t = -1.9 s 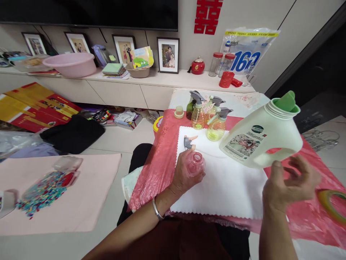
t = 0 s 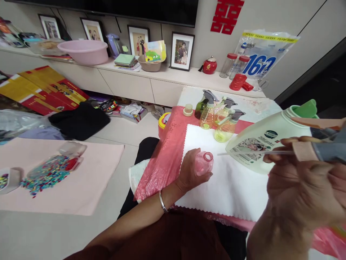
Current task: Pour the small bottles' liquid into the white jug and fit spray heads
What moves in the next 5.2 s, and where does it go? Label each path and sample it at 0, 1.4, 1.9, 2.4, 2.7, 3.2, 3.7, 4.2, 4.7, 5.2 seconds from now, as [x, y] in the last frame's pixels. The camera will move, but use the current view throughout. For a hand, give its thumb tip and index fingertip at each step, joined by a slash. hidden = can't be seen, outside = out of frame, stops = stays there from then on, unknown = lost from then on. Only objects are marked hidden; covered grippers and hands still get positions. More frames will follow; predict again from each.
clear pink bottle: [203, 163] hidden hidden [199, 165] [197, 166] [199, 166] [201, 165] [203, 166] [205, 170] [203, 164]
grey and peach spray head: [324, 148] [215, 150] [213, 151] [213, 150] [212, 151] [213, 154] stops
right hand: [306, 157]/[297, 149] [211, 158]/[207, 154] [210, 157]/[205, 153] [210, 157]/[204, 153] [212, 158]/[205, 154] [211, 159]/[206, 154] [213, 160]/[206, 155] [212, 161]/[207, 152] [212, 160]/[207, 154] [211, 162]/[209, 158]

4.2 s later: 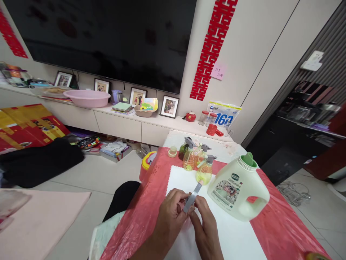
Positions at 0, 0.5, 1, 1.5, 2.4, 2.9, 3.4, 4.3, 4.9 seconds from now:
clear pink bottle: [184, 214] [186, 219] [184, 212] [184, 210] [184, 209] [183, 209] [184, 216] [185, 218] [185, 222]
grey and peach spray head: [192, 198] [192, 198] [194, 198] [195, 198] [196, 203] [193, 203] [191, 205] stops
left hand: [193, 203]/[191, 199] [191, 204]/[192, 197] [191, 206]/[189, 195] [191, 205]/[189, 203] [192, 207]/[187, 203] [191, 206]/[193, 201] [186, 203]/[192, 196] [189, 202]/[193, 202] [189, 200]/[193, 201]
right hand: [192, 207]/[187, 197] [193, 206]/[188, 198] [192, 209]/[190, 203] [192, 208]/[189, 197] [190, 211]/[188, 203] [194, 207]/[190, 197] [191, 208]/[188, 198] [192, 205]/[187, 196] [192, 206]/[187, 200]

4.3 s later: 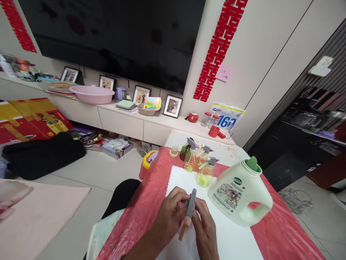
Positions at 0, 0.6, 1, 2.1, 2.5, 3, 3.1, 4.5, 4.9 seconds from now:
left hand: [190, 204]/[194, 205] [190, 203]/[194, 203] [189, 204]/[190, 198] [185, 201]/[189, 198] [192, 211]/[187, 198] [194, 210]/[188, 198] [193, 210]/[187, 199] [183, 196]/[183, 189] [183, 196]/[183, 189]
right hand: [193, 208]/[188, 197] [193, 208]/[188, 202] [191, 209]/[189, 203] [189, 208]/[193, 200] [189, 208]/[192, 201] [188, 207]/[190, 202] [186, 207]/[191, 202] [188, 209]/[186, 198] [185, 209]/[188, 199]

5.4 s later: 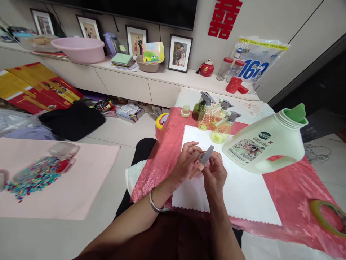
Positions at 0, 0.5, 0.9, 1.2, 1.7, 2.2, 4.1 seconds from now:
clear pink bottle: [197, 170] [206, 168] [204, 167] [204, 167] [209, 166] [238, 169] [276, 133]
grey and peach spray head: [206, 157] [244, 159] [243, 157] [241, 154] [240, 149] [317, 172] [299, 120]
left hand: [199, 150]/[197, 144] [197, 161]/[204, 157] [198, 169]/[205, 157] [199, 172]/[204, 158] [199, 166]/[212, 157] [196, 162]/[205, 159] [194, 158]/[201, 157]
right hand: [201, 161]/[203, 155] [230, 162]/[232, 153] [227, 159]/[237, 147] [227, 158]/[232, 150] [208, 172]/[218, 153] [234, 179]/[254, 158] [285, 148]/[290, 147]

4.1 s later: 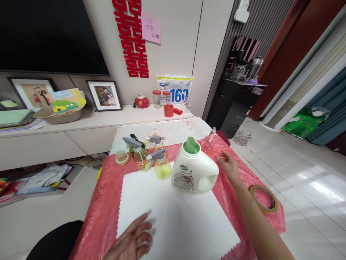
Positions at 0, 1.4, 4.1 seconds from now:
round yellow spray bottle with grey head: [162, 166] [155, 189] [149, 203]
left hand: [130, 229]/[145, 214] [138, 188]/[138, 188] [155, 213]/[149, 197]
right hand: [217, 155]/[221, 151] [170, 221]/[175, 205] [130, 210]/[133, 194]

